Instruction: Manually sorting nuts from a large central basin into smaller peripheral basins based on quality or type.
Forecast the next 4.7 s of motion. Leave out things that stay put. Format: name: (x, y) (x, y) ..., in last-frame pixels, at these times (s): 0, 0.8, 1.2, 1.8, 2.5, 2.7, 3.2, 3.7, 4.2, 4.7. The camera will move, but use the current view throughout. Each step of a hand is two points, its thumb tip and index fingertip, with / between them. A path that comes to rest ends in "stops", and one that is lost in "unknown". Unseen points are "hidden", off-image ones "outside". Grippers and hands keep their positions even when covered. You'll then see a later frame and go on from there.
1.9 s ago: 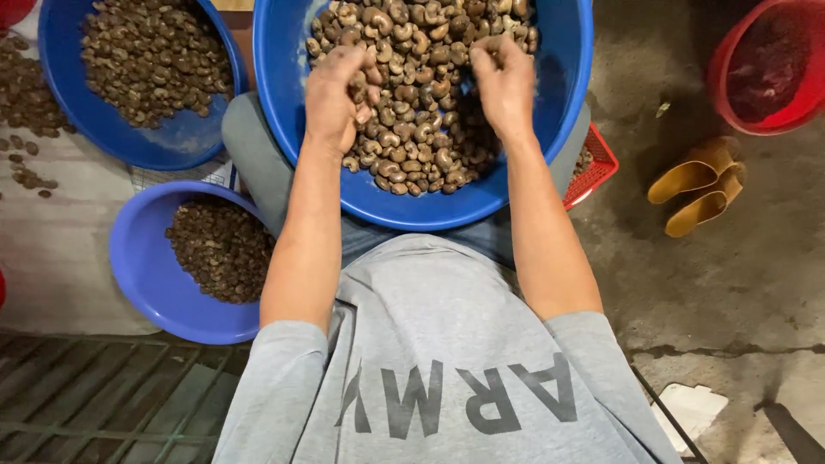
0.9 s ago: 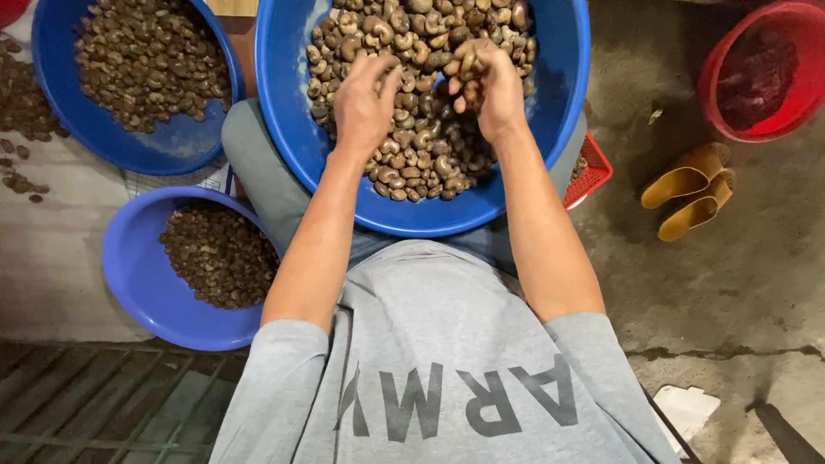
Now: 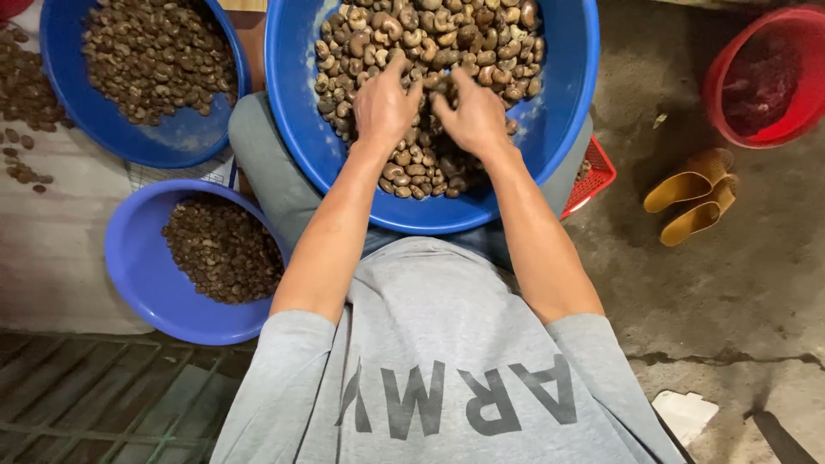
handful of cashew nuts: hidden (472, 91) (488, 85) (479, 92) hidden hidden hidden hidden (436, 121) (425, 130)
handful of cashew nuts: (380, 94) (379, 96) hidden hidden (372, 108) (357, 104) hidden hidden hidden hidden
left hand: (419, 87)/(406, 59) (385, 65)/(397, 57) (396, 116)/(396, 96) (400, 123)/(396, 106) (377, 78)/(388, 83) (349, 65)/(375, 76) (404, 130)/(396, 113) (394, 132)/(390, 107) (380, 86)/(383, 85) (446, 123)/(445, 107)
right hand: (443, 100)/(449, 91) (470, 53)/(464, 68) (497, 43)/(484, 64) (480, 54)/(475, 54) (454, 82)/(455, 71) (451, 96)/(451, 79) (444, 108)/(448, 64) (438, 99)/(449, 86) (431, 84)/(431, 103) (438, 92)/(420, 107)

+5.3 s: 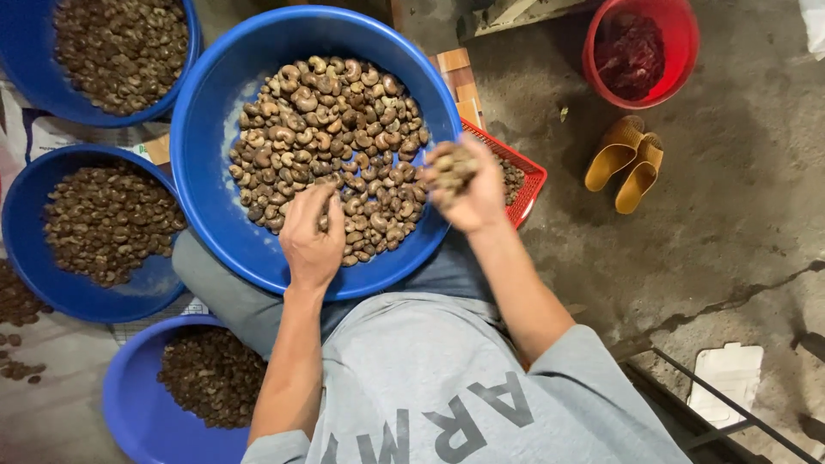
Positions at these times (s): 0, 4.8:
left hand: (334, 197)/(337, 184) (352, 222)/(348, 206)
right hand: (465, 131)/(436, 152) outside

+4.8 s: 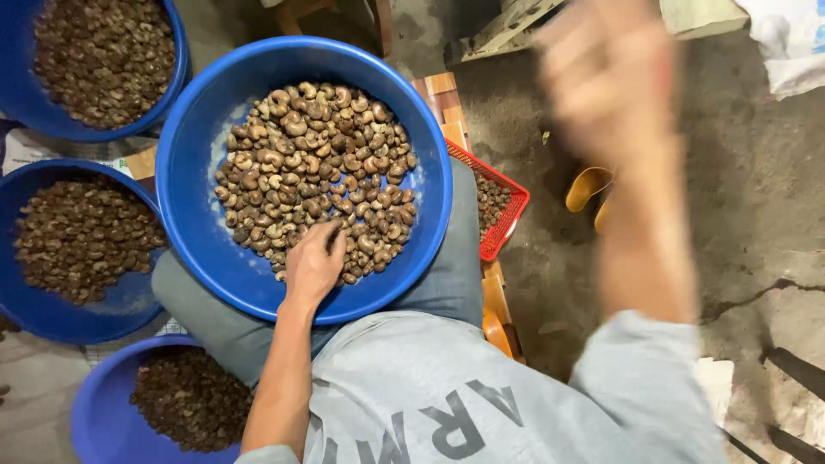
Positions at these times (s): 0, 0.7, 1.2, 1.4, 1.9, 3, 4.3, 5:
left hand: (340, 238)/(336, 223) (351, 234)/(344, 217) (359, 237)/(351, 224) stops
right hand: (566, 36)/(558, 3) (375, 203)/(370, 197) (377, 202)/(369, 197) (375, 202)/(368, 196) (373, 199)/(366, 196) (372, 197)/(366, 197) (373, 201)/(358, 188) (369, 201)/(357, 198)

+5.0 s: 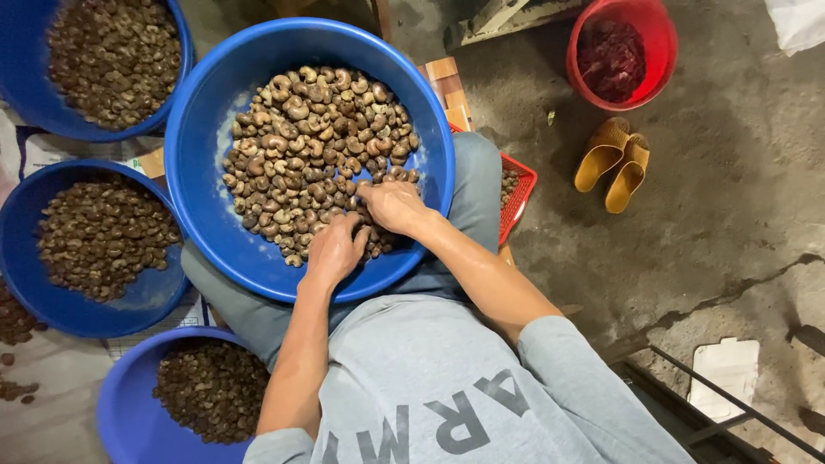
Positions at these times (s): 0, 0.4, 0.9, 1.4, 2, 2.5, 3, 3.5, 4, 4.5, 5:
left hand: (365, 232)/(357, 223) (365, 231)/(357, 223) (365, 232)/(358, 223) (366, 232)/(358, 222) (367, 231)/(358, 222) (366, 231)/(359, 225) (369, 226)/(364, 220) (365, 235)/(359, 224) (368, 236)/(360, 237) (342, 196)/(338, 179) (341, 181)/(332, 170)
right hand: (374, 194)/(362, 192) (378, 177)/(368, 158) (383, 181)/(377, 168) (386, 187)/(384, 174) (381, 177)/(377, 158) (394, 186)/(385, 165) (328, 449)/(314, 370) (326, 382)/(322, 359) (388, 143)/(387, 129) (379, 170)/(374, 166) (365, 180)/(362, 148)

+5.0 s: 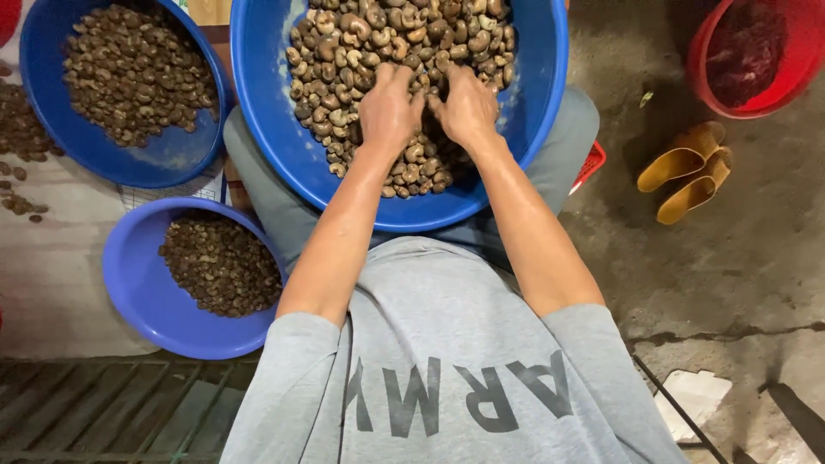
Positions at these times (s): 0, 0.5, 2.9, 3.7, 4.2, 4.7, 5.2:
left hand: (413, 95)/(408, 78) (407, 59)/(406, 75) (359, 121)/(370, 122) (366, 121)/(371, 106) (386, 117)/(394, 114) (405, 107)/(403, 85) (413, 99)/(407, 92)
right hand: (438, 102)/(447, 61) (524, 57)/(515, 48) unknown

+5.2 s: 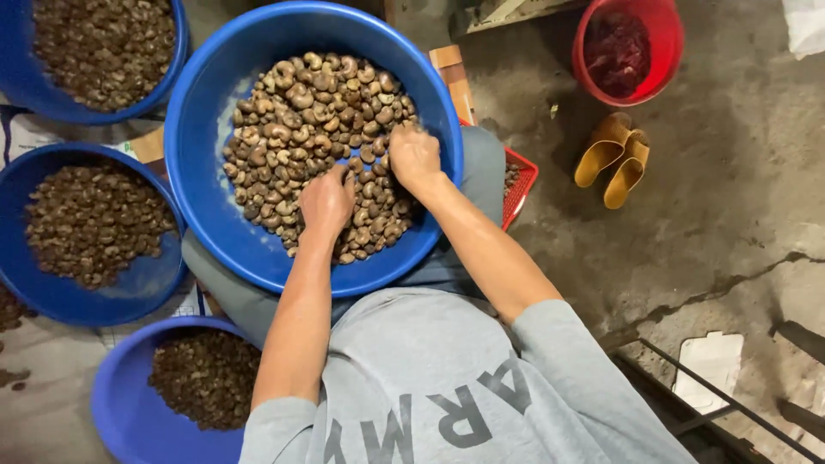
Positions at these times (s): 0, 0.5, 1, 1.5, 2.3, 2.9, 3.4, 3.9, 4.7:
handful of cashew nuts: hidden hidden (397, 204) (409, 180) (428, 138) (452, 140) (476, 142) (469, 158) hidden
left hand: (348, 178)/(341, 173) (349, 180)/(342, 174) (377, 157)/(376, 126) (373, 195)/(373, 182) (368, 175)/(378, 164) (368, 174)/(367, 161) (403, 142)/(404, 122) (401, 128)/(406, 147) (380, 175)/(375, 165)
right hand: (399, 142)/(403, 140) (387, 151)/(401, 154) (405, 185)/(386, 190) (396, 138)/(406, 133) (424, 102)/(421, 123) (384, 136)/(399, 131) (485, 102)/(473, 126) (473, 120)/(469, 142) (406, 135)/(412, 131)

